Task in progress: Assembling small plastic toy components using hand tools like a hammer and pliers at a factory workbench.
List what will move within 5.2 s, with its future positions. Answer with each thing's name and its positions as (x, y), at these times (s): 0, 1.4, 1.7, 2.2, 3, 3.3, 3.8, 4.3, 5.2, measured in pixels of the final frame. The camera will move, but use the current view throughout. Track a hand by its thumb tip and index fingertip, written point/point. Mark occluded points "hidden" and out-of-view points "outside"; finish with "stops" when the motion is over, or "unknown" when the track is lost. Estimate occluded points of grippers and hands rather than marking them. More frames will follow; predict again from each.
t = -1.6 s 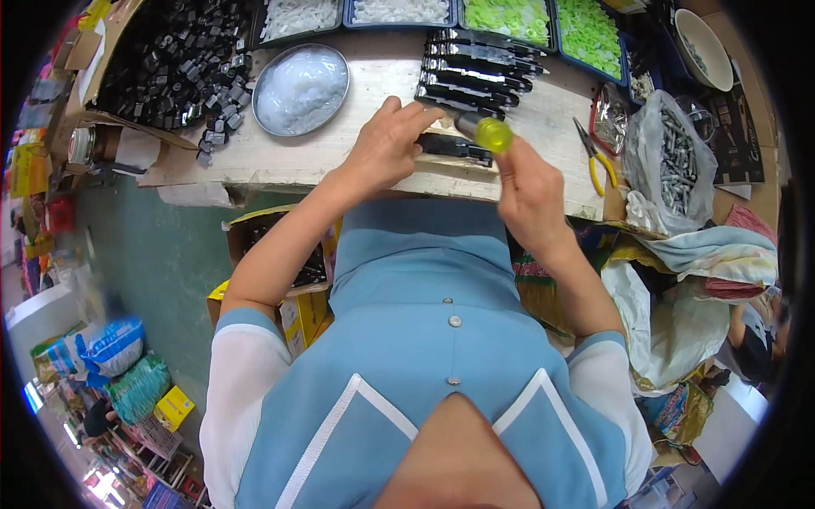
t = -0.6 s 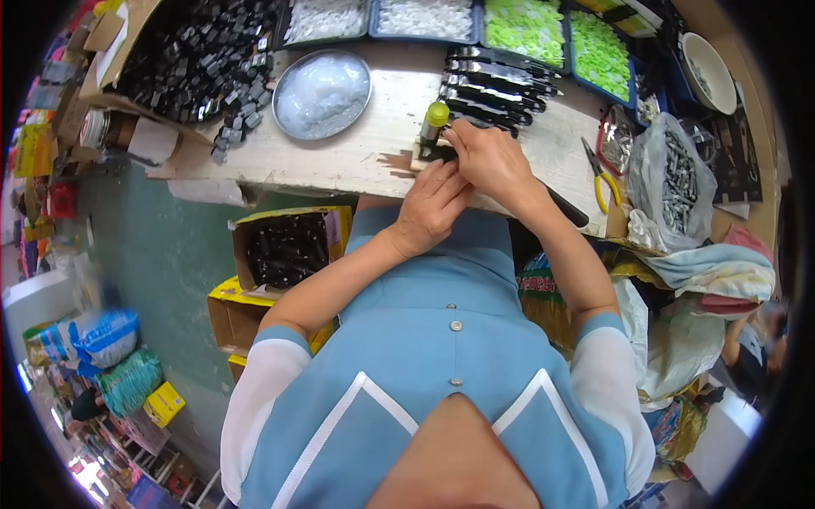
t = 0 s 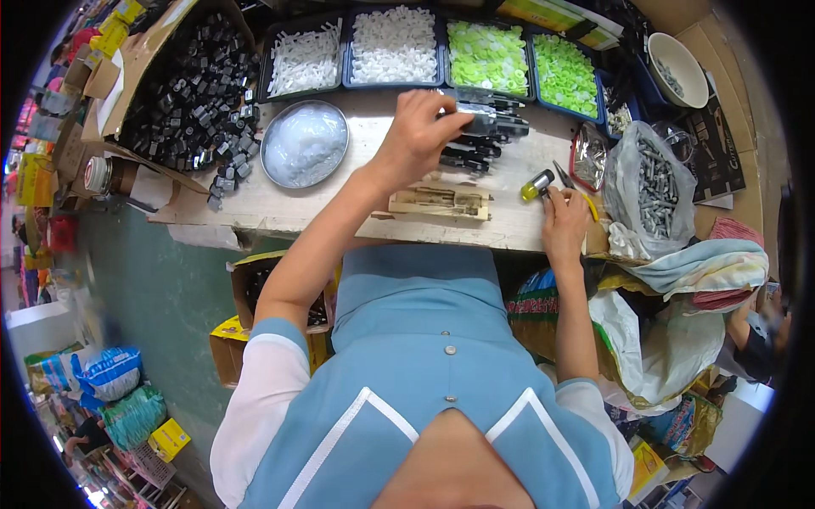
hammer with yellow-tipped head: (545, 193) hidden hidden (555, 214) stops
assembled black plastic toy body: (481, 123) hidden hidden hidden hidden hidden hidden hidden (475, 98)
black plastic lower housing shell: hidden hidden outside outside (467, 195) (464, 192) (463, 192) (414, 192) (426, 194)
small gray plastic cap: hidden hidden hidden hidden hidden hidden (259, 190) (257, 201) (409, 192)
left hand: (451, 134)/(469, 119) (245, 190)/(241, 183) (251, 193)/(247, 186) (247, 195)/(238, 188) (252, 192)/(243, 186) (267, 199)/(257, 190) (263, 200)/(258, 184) (268, 202)/(258, 196) (406, 191)/(404, 187)
right hand: (549, 202)/(552, 189) outside outside (332, 5)/outside (425, 218)/(416, 183) (419, 215)/(411, 181) (416, 214)/(409, 181) (421, 210)/(410, 183) (435, 197)/(431, 186)

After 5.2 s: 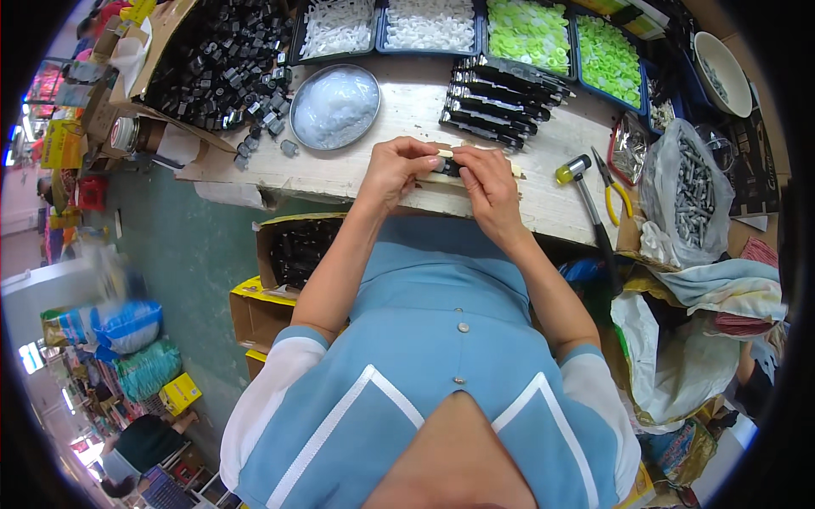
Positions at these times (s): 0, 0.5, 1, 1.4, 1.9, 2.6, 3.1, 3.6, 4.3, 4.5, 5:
small white plastic gear: hidden hidden hidden hidden hidden hidden hidden (424, 8) (469, 143) (466, 149) (460, 148)
left hand: (436, 162)/(433, 158) (435, 158)/(431, 157) (440, 166)/(437, 162) (441, 170)/(439, 163) (435, 158)/(432, 156) (429, 54)/(419, 44) (428, 25)/(424, 24) (422, 14)/(426, 9) (457, 137)/(465, 126) (455, 144)/(463, 133) (448, 150)/(455, 138)
right hand: (464, 171)/(460, 159) (462, 168)/(458, 158) (461, 168)/(458, 159) (461, 168)/(458, 159) (461, 170)/(458, 161) (611, 145)/(611, 137) (633, 152)/(632, 151) (636, 151)/(635, 142) (499, 152)/(494, 141) (491, 159)/(485, 148) (484, 160)/(475, 146)

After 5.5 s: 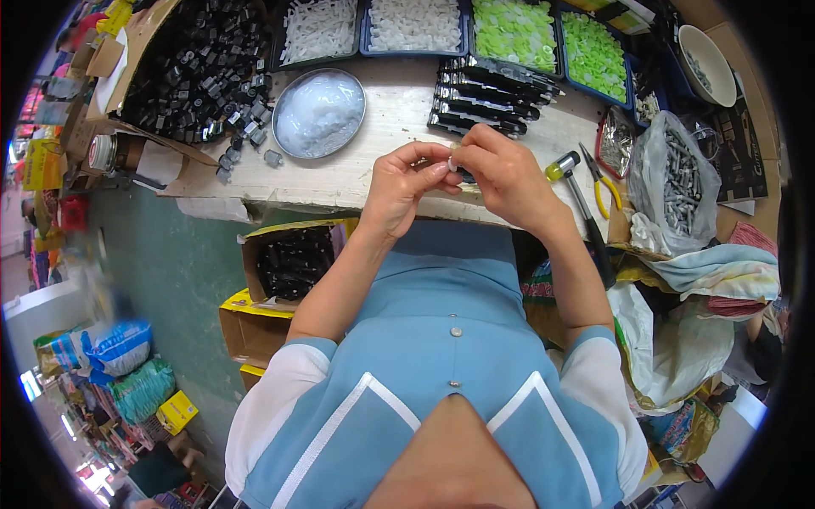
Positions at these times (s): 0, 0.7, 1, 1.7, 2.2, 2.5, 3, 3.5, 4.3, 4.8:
small green plastic gear: hidden hidden hidden hidden hidden hidden (488, 23) (492, 128) (464, 165) (462, 175)
left hand: (444, 166)/(450, 152) (442, 164)/(445, 148) (434, 168)/(437, 154) (452, 73)/(453, 61) (476, 28)/(478, 28) (486, 34)/(489, 35) (494, 22)/(488, 30) (494, 127)/(481, 139) (456, 172)/(457, 162) (458, 184)/(458, 171)
right hand: (471, 170)/(462, 162) (457, 158)/(459, 154) (453, 168)/(453, 164) (613, 146)/(612, 145) (616, 151)/(614, 146) (615, 150)/(613, 145) (619, 151)/(617, 145) (528, 148)/(519, 128) (489, 147)/(483, 142) (470, 157)/(466, 154)

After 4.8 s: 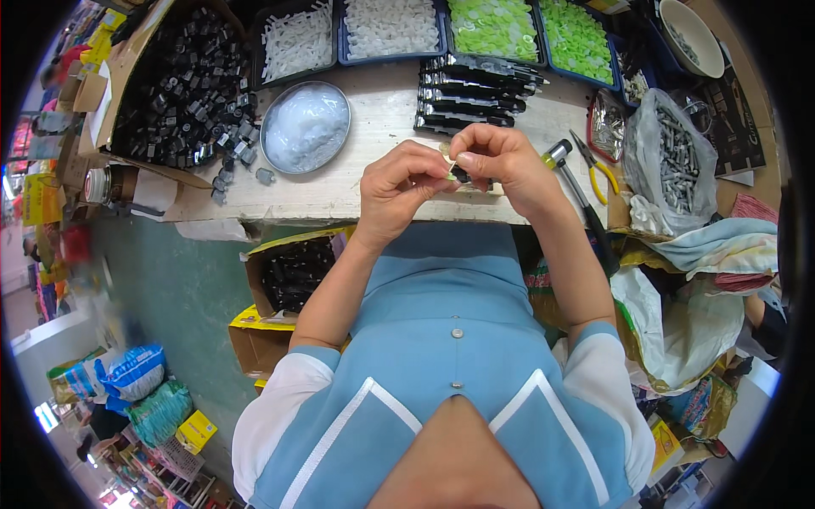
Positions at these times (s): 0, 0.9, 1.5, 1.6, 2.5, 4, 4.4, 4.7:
small pale gear with axle: hidden hidden hidden hidden hidden (516, 134) (501, 133) (490, 140)
left hand: (448, 185)/(446, 173) (436, 177)/(438, 161) (438, 185)/(440, 166) (436, 187)/(442, 169) (558, 54)/(560, 55) (503, 135)/(509, 127) (489, 132)/(492, 122) (477, 140)/(480, 131)
right hand: (457, 157)/(453, 154) (459, 175)/(458, 166) (462, 180)/(454, 173) (470, 174)/(464, 168) (597, 132)/(594, 130) (533, 118)/(528, 123) (512, 122)/(508, 128) (497, 129)/(494, 133)

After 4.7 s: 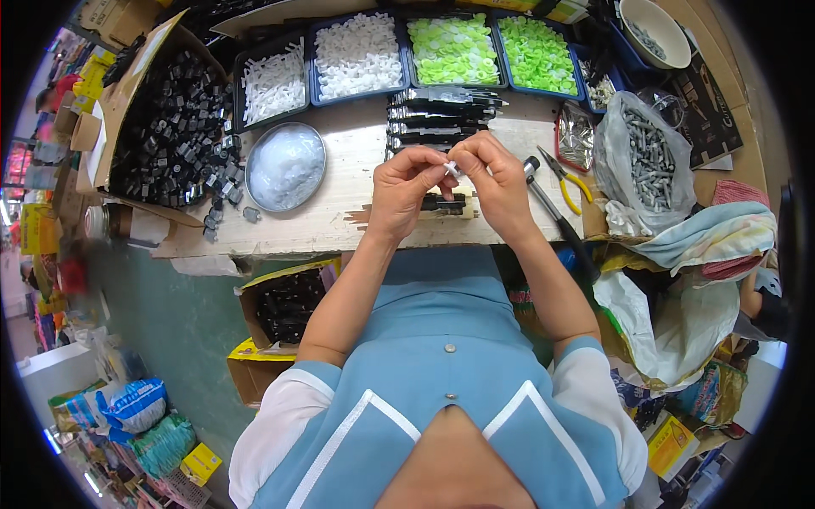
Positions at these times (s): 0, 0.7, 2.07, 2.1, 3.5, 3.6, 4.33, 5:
small pale gear with axle: (452, 168) (427, 201) hidden hidden hidden hidden hidden hidden
thin white plastic rod: hidden hidden hidden hidden (259, 81) (258, 77) (267, 72) (273, 184)
left hand: (440, 169)/(442, 161) (408, 201)/(406, 195) (400, 188)/(396, 170) (390, 177)/(385, 159) (263, 91)/(262, 83) (258, 86)/(257, 77) (271, 83)/(270, 72) (272, 195)/(271, 189)
right hand: (457, 157)/(455, 161) (439, 200)/(441, 196) (656, 173)/(659, 162) (657, 181)/(660, 169) (642, 184)/(645, 180) (643, 186)/(646, 183) (673, 165)/(671, 163) (632, 144)/(633, 131)

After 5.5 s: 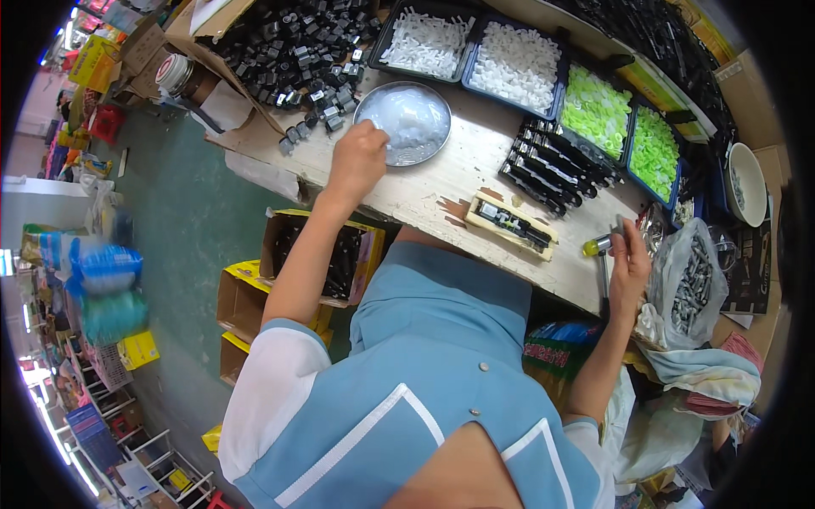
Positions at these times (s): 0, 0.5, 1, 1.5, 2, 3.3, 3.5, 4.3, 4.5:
thin white plastic rod: (387, 141) (475, 177) (495, 190) (513, 218) (518, 223) hidden hidden hidden hidden
small gray cylinder: (620, 227) (510, 197) (521, 202) (540, 234) (538, 235) stops
black plastic upper housing shell: hidden hidden hidden hidden hidden hidden hidden (689, 27) (681, 76)
left hand: (381, 146)/(385, 145) (464, 174)/(467, 166) (482, 189)/(485, 181) (499, 221)/(508, 202) (508, 229)/(517, 212) (505, 229)/(506, 228) (503, 232)/(505, 230) (505, 236)/(509, 234) (505, 233)/(509, 220)
right hand: (618, 237)/(622, 221) (515, 212)/(515, 197) (521, 216)/(521, 201) (547, 238)/(543, 234) (544, 240)/(549, 243) (539, 240)/(551, 242) (578, 212)/(583, 216) (684, 18)/(684, 4) (687, 53)/(680, 44)

